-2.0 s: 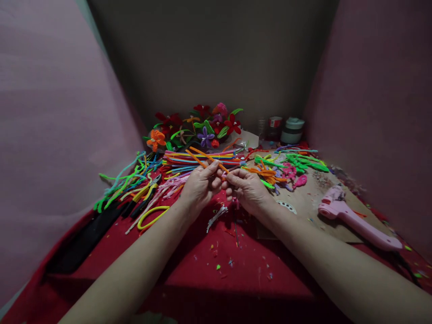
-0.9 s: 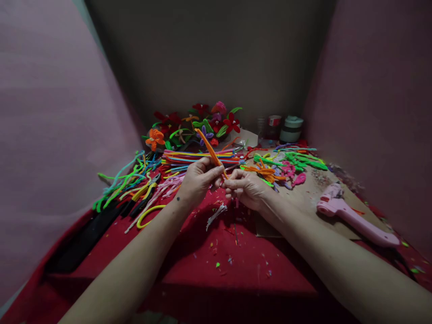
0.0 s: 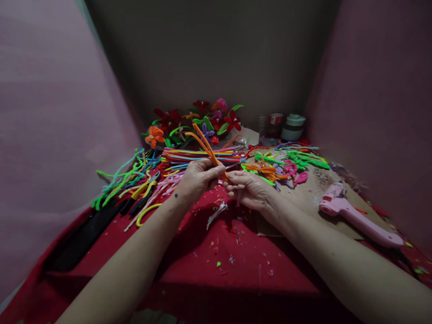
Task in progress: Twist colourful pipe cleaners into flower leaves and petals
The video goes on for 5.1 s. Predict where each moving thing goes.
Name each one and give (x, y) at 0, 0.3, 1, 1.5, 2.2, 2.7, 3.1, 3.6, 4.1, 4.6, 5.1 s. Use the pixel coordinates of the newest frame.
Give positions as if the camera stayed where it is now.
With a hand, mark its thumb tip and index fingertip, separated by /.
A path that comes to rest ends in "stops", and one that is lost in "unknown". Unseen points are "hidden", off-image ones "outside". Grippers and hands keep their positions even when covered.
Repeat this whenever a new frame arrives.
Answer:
orange pipe cleaner: (213, 157) (214, 156) (214, 159) (216, 164) (217, 164) (219, 166) (219, 165) (220, 169) (213, 185) (217, 174) (223, 166)
left hand: (228, 168)/(226, 173) (230, 170)/(228, 174) (226, 167)/(220, 177) (228, 168)/(218, 177) (228, 170)/(220, 177) (230, 171)/(220, 179) (229, 172)/(222, 179) (225, 178)/(226, 181) (221, 183)/(217, 187) (225, 178)/(224, 178) (224, 179)/(219, 185)
right hand: (226, 177)/(228, 176) (227, 180)/(232, 177) (222, 183)/(227, 181) (225, 180)/(224, 183) (223, 182)/(226, 183) (226, 181)/(230, 185) (228, 180)/(231, 184) (228, 183)/(232, 185) (224, 184)/(226, 191) (224, 179)/(228, 183) (223, 181)/(223, 185)

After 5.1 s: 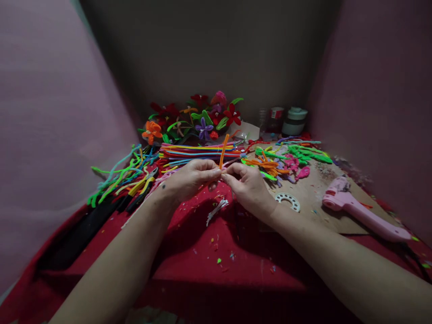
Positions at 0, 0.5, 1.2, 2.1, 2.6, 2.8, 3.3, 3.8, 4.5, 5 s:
orange pipe cleaner: (222, 160) (219, 161) (225, 191) (226, 188) (220, 178) (223, 180) (229, 173) (231, 169) (226, 168) (226, 168)
left hand: (223, 174)/(219, 180) (223, 174)/(218, 180) (222, 176)/(219, 180) (226, 186)/(225, 189) (222, 189)/(225, 189) (222, 189)/(225, 190) (218, 183)/(218, 186) (217, 194)/(212, 194) (233, 179)/(229, 180) (233, 177)/(229, 178)
right hand: (223, 175)/(223, 180) (224, 172)/(223, 174) (219, 182)/(222, 185) (221, 180)/(230, 183) (220, 173)/(224, 179) (221, 172)/(226, 181) (228, 169)/(231, 174) (233, 165)/(239, 171) (230, 168)/(235, 174) (227, 169)/(234, 177)

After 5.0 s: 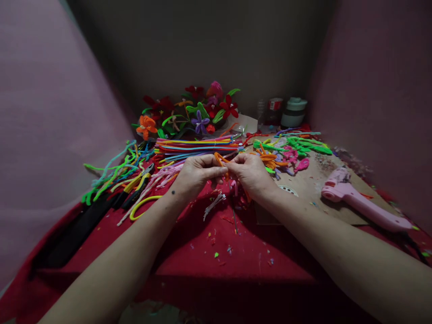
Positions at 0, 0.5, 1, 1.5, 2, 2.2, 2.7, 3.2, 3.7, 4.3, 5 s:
orange pipe cleaner: (221, 161) (223, 164) (226, 169) (226, 167) (231, 166) (231, 165) (230, 166) (230, 165) (227, 163) (217, 150) (218, 154)
left hand: (229, 170)/(225, 172) (231, 174)/(228, 177) (223, 157)/(225, 167) (223, 165)/(223, 159) (229, 172)/(227, 171) (237, 178)/(234, 171) (232, 188)/(226, 187) (229, 168)/(229, 170) (224, 166)/(221, 170) (217, 161)/(216, 161) (218, 167)/(218, 164)
right hand: (223, 163)/(231, 171) (225, 165)/(231, 171) (221, 163)/(232, 170) (226, 164)/(232, 169) (229, 160)/(233, 162) (229, 158)/(233, 162) (230, 158)/(236, 160) (229, 158)/(236, 162) (226, 158)/(229, 164) (224, 158)/(227, 159) (224, 165)/(221, 167)

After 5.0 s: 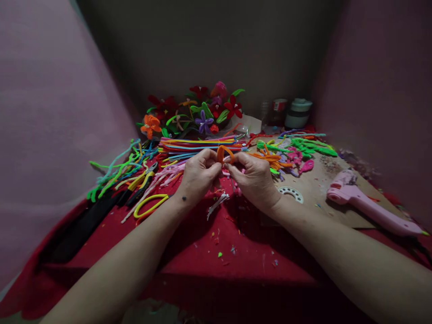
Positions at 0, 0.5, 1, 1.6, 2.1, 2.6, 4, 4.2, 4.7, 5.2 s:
orange pipe cleaner: (223, 153) (224, 152) (231, 156) (232, 164) (234, 162) (230, 161) (222, 163) (224, 161) (222, 163) (227, 159)
left hand: (223, 166)/(222, 163) (225, 163)/(224, 159) (233, 168)/(231, 163) (234, 171)/(226, 172) (235, 172)/(229, 165) (230, 164)/(225, 167) (224, 173)/(223, 172) (230, 169)/(227, 167) (227, 165)/(222, 167) (226, 174)/(226, 175)
right hand: (229, 164)/(226, 166) (227, 163)/(224, 168) (225, 160)/(227, 166) (232, 155)/(237, 161) (231, 157)/(235, 162) (225, 168)/(225, 166) (228, 168)/(224, 175) (231, 168)/(226, 173) (226, 170)/(224, 174) (225, 167)/(231, 168)

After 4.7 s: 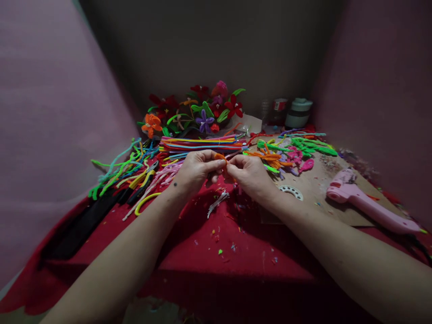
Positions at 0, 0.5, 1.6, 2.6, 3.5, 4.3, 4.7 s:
orange pipe cleaner: (222, 161) (227, 158) (222, 169) (222, 173) (226, 163) stops
left hand: (227, 163)/(223, 166) (226, 172)/(226, 174) (222, 164)/(222, 164) (223, 167)/(225, 170) (223, 165)/(221, 165) (225, 173)/(221, 177) (224, 174)/(224, 176)
right hand: (226, 168)/(224, 173) (225, 165)/(231, 166) (219, 177)/(227, 178) (219, 179)/(226, 181) (225, 171)/(226, 169) (224, 170)/(225, 171) (225, 168)/(226, 168)

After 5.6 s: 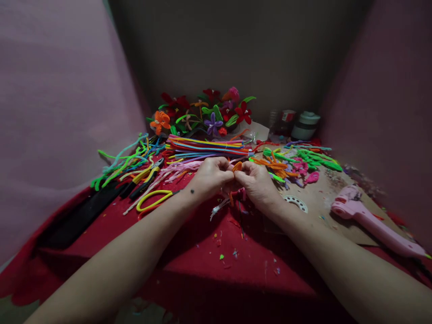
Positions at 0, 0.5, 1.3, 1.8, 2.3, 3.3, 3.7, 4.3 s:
orange pipe cleaner: (236, 168) (238, 168) (238, 168) (238, 169) (236, 165) (234, 174) (241, 159) (248, 157)
left hand: (235, 178)/(234, 176) (233, 177)/(236, 176) (234, 177)/(235, 180) (231, 178)/(232, 178) (235, 168)/(231, 171) (234, 165)/(232, 171) (236, 168)/(230, 177) (245, 168)/(241, 175)
right hand: (234, 173)/(234, 173) (236, 174)/(233, 172) (235, 174)/(233, 172) (235, 175)/(234, 172) (232, 174)/(232, 173) (227, 181)/(226, 182) (234, 165)/(239, 171) (241, 160)/(245, 162)

